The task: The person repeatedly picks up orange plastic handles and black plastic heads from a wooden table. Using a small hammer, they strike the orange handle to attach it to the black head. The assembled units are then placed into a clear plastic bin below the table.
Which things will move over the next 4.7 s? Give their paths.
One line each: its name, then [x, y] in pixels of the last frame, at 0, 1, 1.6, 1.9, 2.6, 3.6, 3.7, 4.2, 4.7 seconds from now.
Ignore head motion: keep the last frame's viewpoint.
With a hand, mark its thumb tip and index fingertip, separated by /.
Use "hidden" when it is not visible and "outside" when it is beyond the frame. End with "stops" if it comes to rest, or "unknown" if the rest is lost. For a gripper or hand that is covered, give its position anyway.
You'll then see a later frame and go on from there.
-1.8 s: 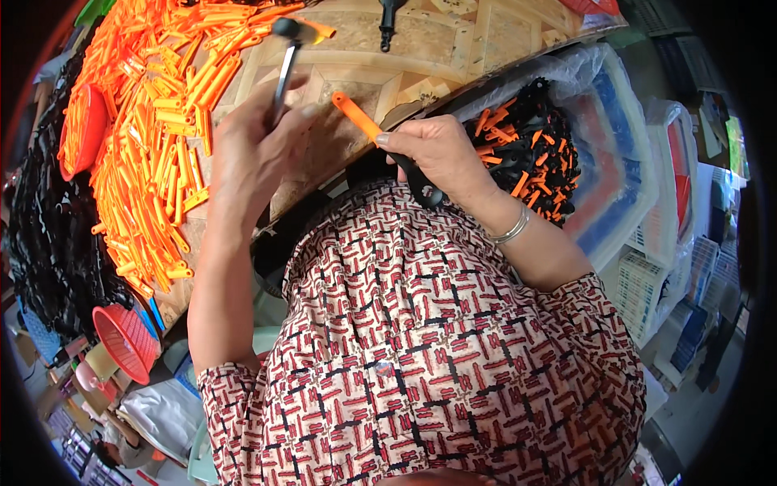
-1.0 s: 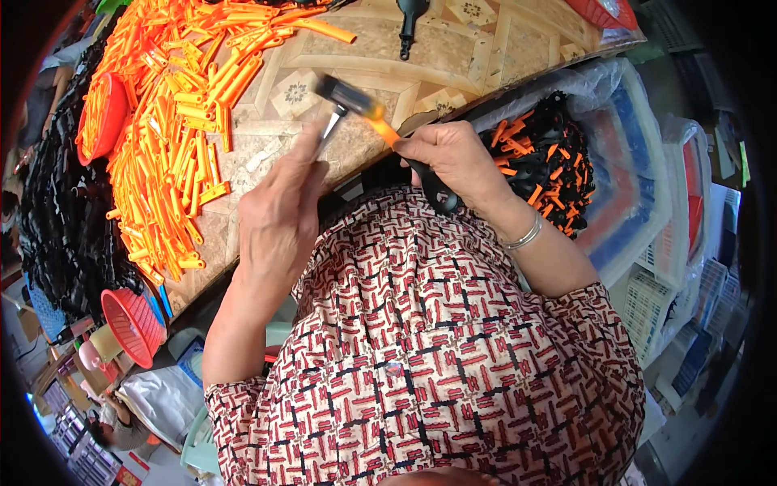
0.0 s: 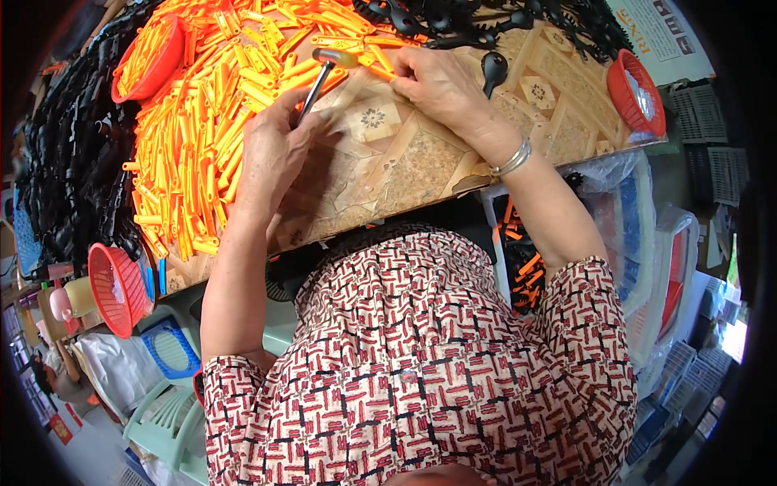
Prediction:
small hammer with black and yellow head: [314, 91] [301, 92] [346, 97] [298, 113] [314, 69] [337, 83] [337, 85] [330, 110] [348, 124]
orange plastic handle: [380, 73] [362, 109] [392, 142] [354, 136] [414, 89] stops
black plastic spoon head: hidden [465, 103] [471, 188] [474, 114] [398, 147] [409, 143] [407, 142] [411, 143] [404, 152]
orange plastic handle: hidden hidden hidden hidden hidden hidden hidden [358, 136] [375, 138]
left hand: [326, 111]/[312, 99] [332, 100]/[330, 98] [374, 122]/[368, 124] [327, 129]/[325, 131] [314, 87]/[304, 68] [346, 101]/[327, 86] [340, 98]/[327, 82] [357, 132]/[347, 137] [375, 142]/[372, 143]
right hand: [397, 79]/[406, 75] [462, 98]/[449, 93] [472, 189]/[463, 189] [478, 127]/[476, 113] [399, 154]/[400, 140] [406, 152]/[408, 137] [404, 150]/[407, 136] [404, 153]/[411, 141] [382, 165]/[388, 147]

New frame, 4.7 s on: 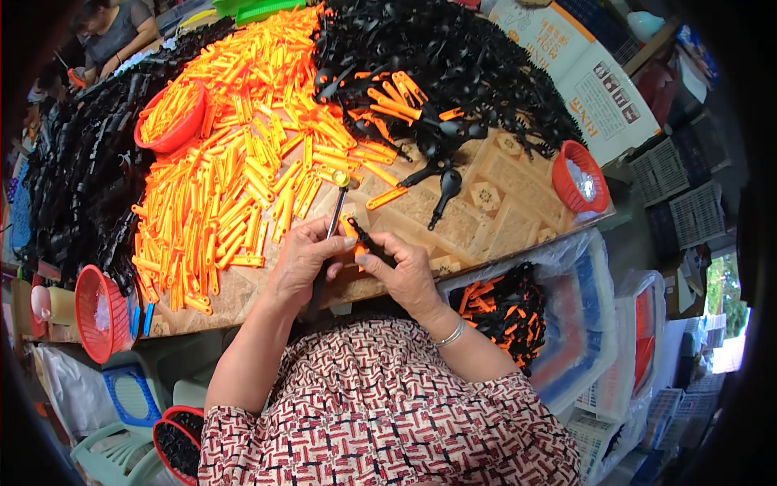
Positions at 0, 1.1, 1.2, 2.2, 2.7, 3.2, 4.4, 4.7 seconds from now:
small hammer with black and yellow head: [334, 222] [303, 207] [301, 205] [302, 225] [301, 247] [286, 261] [306, 271] [312, 273]
black plastic spoon head: [375, 249] [378, 244] [376, 245] [381, 269] [384, 269] [375, 272] stops
orange plastic handle: [353, 236] [346, 232] [345, 231] [344, 246] [346, 257] [337, 272] [344, 271] [347, 271]
left hand: [353, 240]/[351, 240] [334, 217]/[335, 218] [331, 216]/[332, 215] [330, 231]/[329, 231] [332, 257]/[330, 252] [314, 278]/[319, 271] [325, 281]/[324, 266] [330, 277]/[325, 260]
right hand: [357, 258]/[363, 244] [374, 243]/[360, 242] [376, 243]/[360, 242] [357, 277]/[356, 264] [364, 273]/[376, 263] [359, 281]/[367, 263] [353, 289]/[365, 265] [353, 285]/[366, 268]

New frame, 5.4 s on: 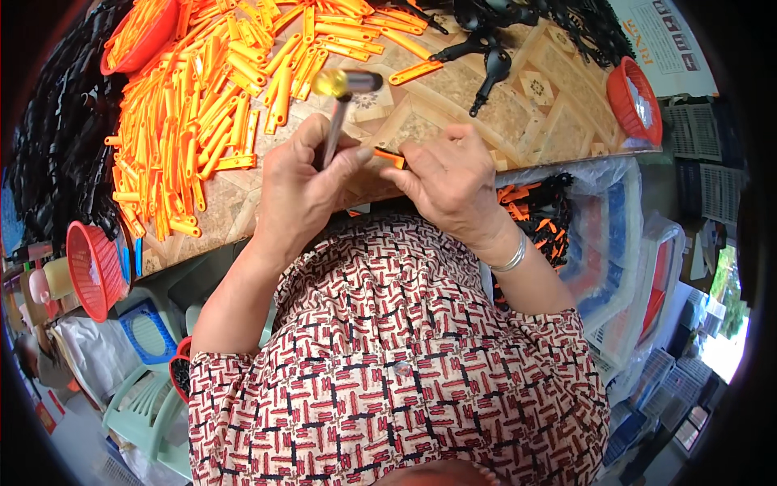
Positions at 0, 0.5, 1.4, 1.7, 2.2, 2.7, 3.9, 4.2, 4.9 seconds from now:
small hammer with black and yellow head: [333, 131] [337, 118] [346, 137] [353, 142] [347, 134] [358, 132] [361, 113] [367, 113] [329, 108]
orange plastic handle: [415, 72] [415, 72] [415, 72] [415, 72] [415, 72] [415, 72] [385, 139] stops
black plastic spoon head: [410, 163] [435, 141] [427, 165] [423, 169] [423, 171] [417, 172] [422, 138] [420, 146] [425, 151]
orange plastic handle: [381, 156] [379, 139] [383, 159] [391, 166] [386, 161] [384, 154] hidden hidden hidden
left hand: [364, 149]/[347, 152] [369, 142]/[358, 136] [365, 155]/[358, 150] [372, 161]/[365, 156] [362, 155]/[355, 153] [371, 158]/[353, 152] [365, 137]/[365, 130] [362, 137]/[362, 130] [335, 129]/[333, 89]
right hand: [398, 171]/[404, 151] [428, 144]/[421, 126] [425, 160]/[406, 149] [420, 163]/[399, 156] [421, 162]/[398, 157] [416, 170]/[400, 168] [427, 155]/[425, 145] [424, 155]/[420, 138] [422, 158]/[430, 149]

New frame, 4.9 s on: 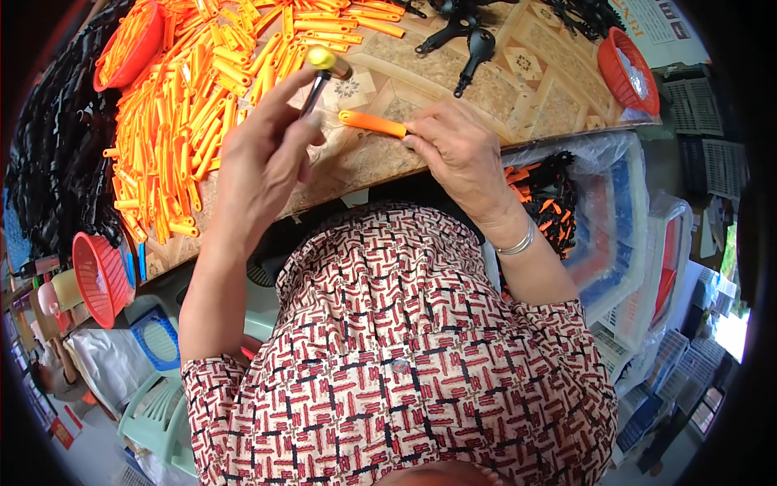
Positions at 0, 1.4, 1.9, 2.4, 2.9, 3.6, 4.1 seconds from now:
small hammer with black and yellow head: [311, 100] [283, 38] [308, 36] [223, 72] [279, 52] [162, 119] [229, 111]
black plastic spoon head: [441, 38] [424, 39] [395, 102] [388, 107] [390, 90] [389, 88] [396, 81]
left hand: [317, 119]/[313, 82] [300, 48]/[299, 43] [316, 50]/[304, 42] [246, 85]/[246, 78] [285, 68]/[285, 59] [178, 124]/[179, 116] [238, 118]/[225, 104]
right hand: [411, 142]/[417, 132] [434, 33]/[422, 23] [403, 105]/[397, 90] [400, 113]/[395, 98] [405, 98]/[395, 81] [400, 97]/[395, 79] [407, 91]/[400, 73]

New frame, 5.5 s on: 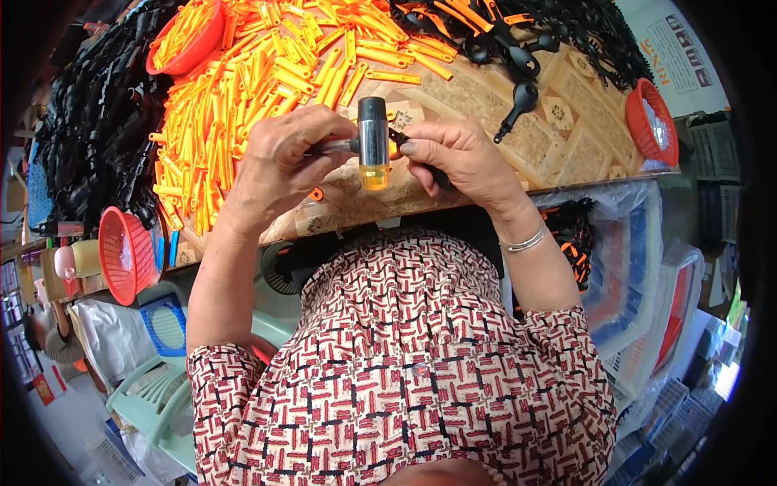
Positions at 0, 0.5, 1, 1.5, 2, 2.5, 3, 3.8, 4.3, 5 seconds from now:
small hammer with black and yellow head: [340, 146] [330, 155] [354, 149] [340, 142] [340, 145] [354, 144] [373, 112] [373, 102] [376, 105] [396, 144]
black plastic spoon head: [415, 152] [406, 167] [404, 167] [403, 166] [404, 170] [411, 160] [446, 155] stops
orange plastic handle: [391, 147] [377, 159] [378, 160] [379, 161] [382, 163] [376, 152] [404, 152] [414, 132] stops
left hand: [339, 157]/[342, 138] [333, 158]/[339, 145] [355, 148]/[349, 135] [348, 156]/[341, 151] [352, 158]/[337, 154] [361, 157]/[356, 139] [381, 120]/[377, 102] [403, 115]/[397, 105] [405, 119]/[398, 112] [384, 155]/[390, 133]
right hand: [403, 144]/[392, 159] [389, 160]/[384, 181] [402, 176]/[404, 178] [398, 166]/[396, 184] [394, 165]/[390, 182] [407, 168]/[411, 164] [448, 167]/[454, 145] [447, 169]/[454, 153] [455, 171]/[448, 146] [454, 168]/[449, 152]

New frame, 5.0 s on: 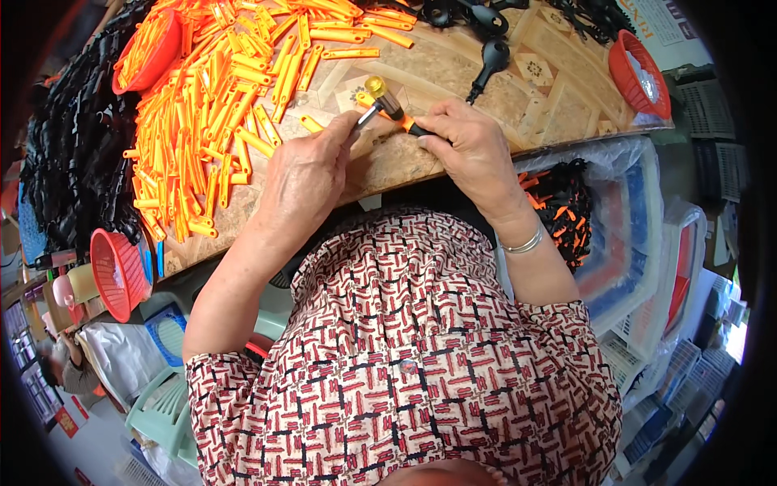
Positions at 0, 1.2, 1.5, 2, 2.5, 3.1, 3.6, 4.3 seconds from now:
small hammer with black and yellow head: [361, 122] [311, 120] [296, 132] [265, 138] [298, 58] [289, 68] [344, 103] [388, 128]
black spoon with orange handle: hidden hidden hidden [430, 13] outside [410, 121] [408, 162] [429, 191]
bunch of black utensil heads: hidden [459, 12] [448, 4] [431, 32] [423, 36] [423, 52] stops
left hand: [349, 135]/[353, 111] [315, 137]/[316, 106] [300, 149]/[299, 118] [282, 149]/[280, 131] [315, 69]/[295, 76] [296, 81]/[279, 77] [380, 126]/[371, 115] [409, 152]/[395, 150]
right hand: [428, 140]/[421, 123] [541, 85]/[542, 73] [429, 2]/outside [438, 25]/outside [419, 2]/outside [426, 129]/[413, 112] [426, 180]/[437, 173] [427, 196]/[429, 207]

